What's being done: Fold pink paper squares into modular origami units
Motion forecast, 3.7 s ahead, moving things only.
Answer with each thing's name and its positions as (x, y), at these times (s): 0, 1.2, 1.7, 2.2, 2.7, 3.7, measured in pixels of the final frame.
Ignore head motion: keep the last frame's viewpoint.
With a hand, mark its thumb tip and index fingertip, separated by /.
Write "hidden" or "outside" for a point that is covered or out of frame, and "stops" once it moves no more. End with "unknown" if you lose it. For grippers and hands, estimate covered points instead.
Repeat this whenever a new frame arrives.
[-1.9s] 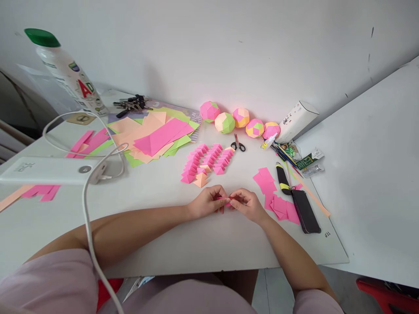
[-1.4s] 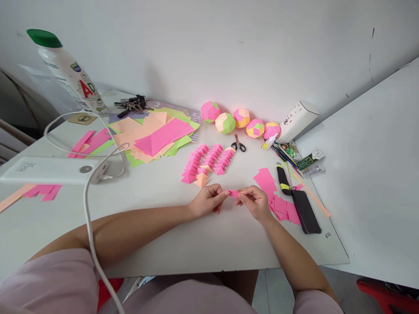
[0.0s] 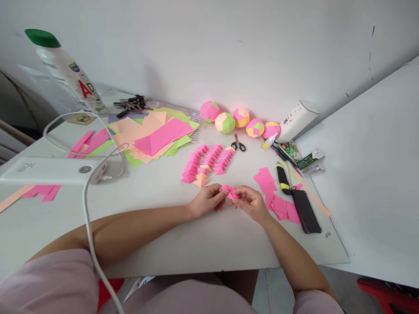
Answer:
left hand: (229, 190)/(223, 199) (230, 191)/(225, 198) (232, 194)/(231, 199) (231, 197)/(233, 199) (231, 196)/(233, 203) (231, 198)/(232, 205)
right hand: (235, 201)/(233, 195) (235, 203)/(226, 203) (234, 200)/(228, 202) (232, 197)/(233, 200) stops

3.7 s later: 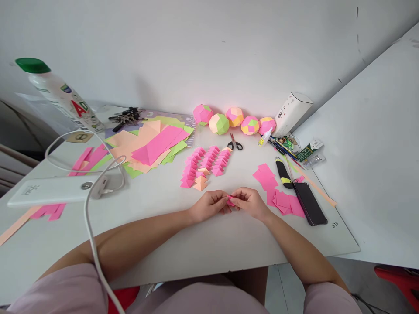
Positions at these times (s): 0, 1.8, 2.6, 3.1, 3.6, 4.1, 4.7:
left hand: (230, 198)/(232, 204) (233, 204)/(229, 202) (230, 197)/(225, 205) (229, 195)/(223, 204) (229, 199)/(227, 205) (229, 199)/(229, 205) (231, 199)/(225, 207)

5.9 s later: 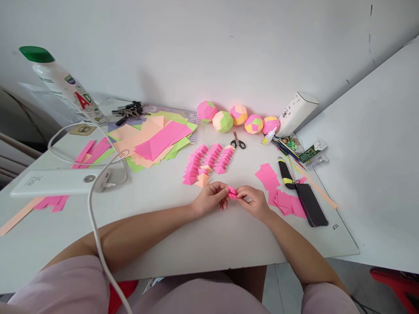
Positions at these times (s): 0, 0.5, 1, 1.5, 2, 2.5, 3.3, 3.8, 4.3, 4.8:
left hand: (231, 188)/(230, 194) (233, 193)/(237, 190) (233, 195)/(239, 189) (233, 198)/(236, 183) (232, 198)/(235, 186) (232, 190)/(230, 194) (232, 196)/(236, 192) (233, 199)/(236, 190) stops
right hand: (236, 197)/(237, 201) (236, 197)/(233, 198) (235, 195)/(236, 194) (233, 199)/(235, 185) (240, 196)/(238, 185) (237, 196)/(235, 195) (235, 197)/(233, 197) (235, 197)/(238, 189) (235, 200)/(236, 190) (236, 201)/(235, 192)

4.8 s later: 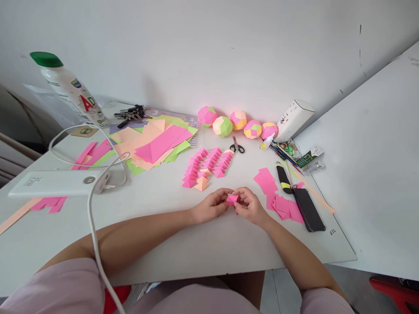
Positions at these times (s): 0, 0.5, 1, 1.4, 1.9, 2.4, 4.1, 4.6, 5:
folded pink origami unit: (232, 199) (231, 197) (231, 197) (232, 191) (228, 191) (218, 178) stops
left hand: (231, 203)/(235, 195) (227, 200)/(233, 191) (230, 198)/(233, 196) (231, 196)/(227, 204) (232, 223)/(234, 228) stops
right hand: (235, 205)/(233, 196) (236, 201)/(232, 200) (235, 199)/(231, 196) (236, 194)/(235, 196) (233, 193)/(233, 196) (223, 179)/(223, 182) unknown

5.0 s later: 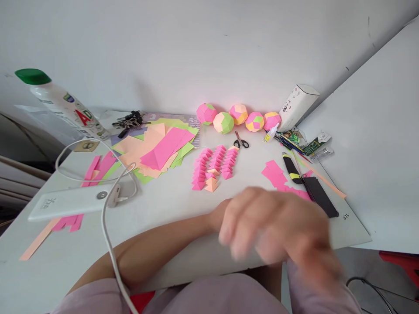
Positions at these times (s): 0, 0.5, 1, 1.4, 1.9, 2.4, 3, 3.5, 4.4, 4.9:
small pink paper sheet: (275, 173) (272, 168) (272, 168) (273, 170) (275, 172) (269, 171) (238, 187) (239, 193) stops

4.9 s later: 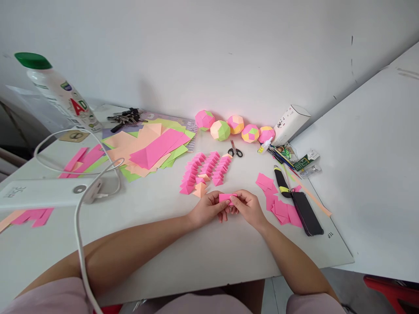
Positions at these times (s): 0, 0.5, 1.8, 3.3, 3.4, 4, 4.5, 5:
small pink paper sheet: (227, 199) (227, 199) (227, 199) (227, 200) (227, 200) (226, 197) (237, 192) (230, 196)
left hand: (232, 200)/(227, 204) (232, 200)/(227, 205) (232, 200)/(227, 206) (230, 203)/(222, 212) (230, 203)/(221, 212) (229, 199)/(224, 208) (227, 198)/(221, 203) (221, 190)/(226, 195)
right hand: (232, 197)/(231, 202) (232, 197)/(232, 202) (232, 197)/(232, 202) (228, 209)/(228, 209) (230, 208)/(231, 209) (229, 203)/(227, 205) (237, 198)/(238, 202) (233, 197)/(230, 201)

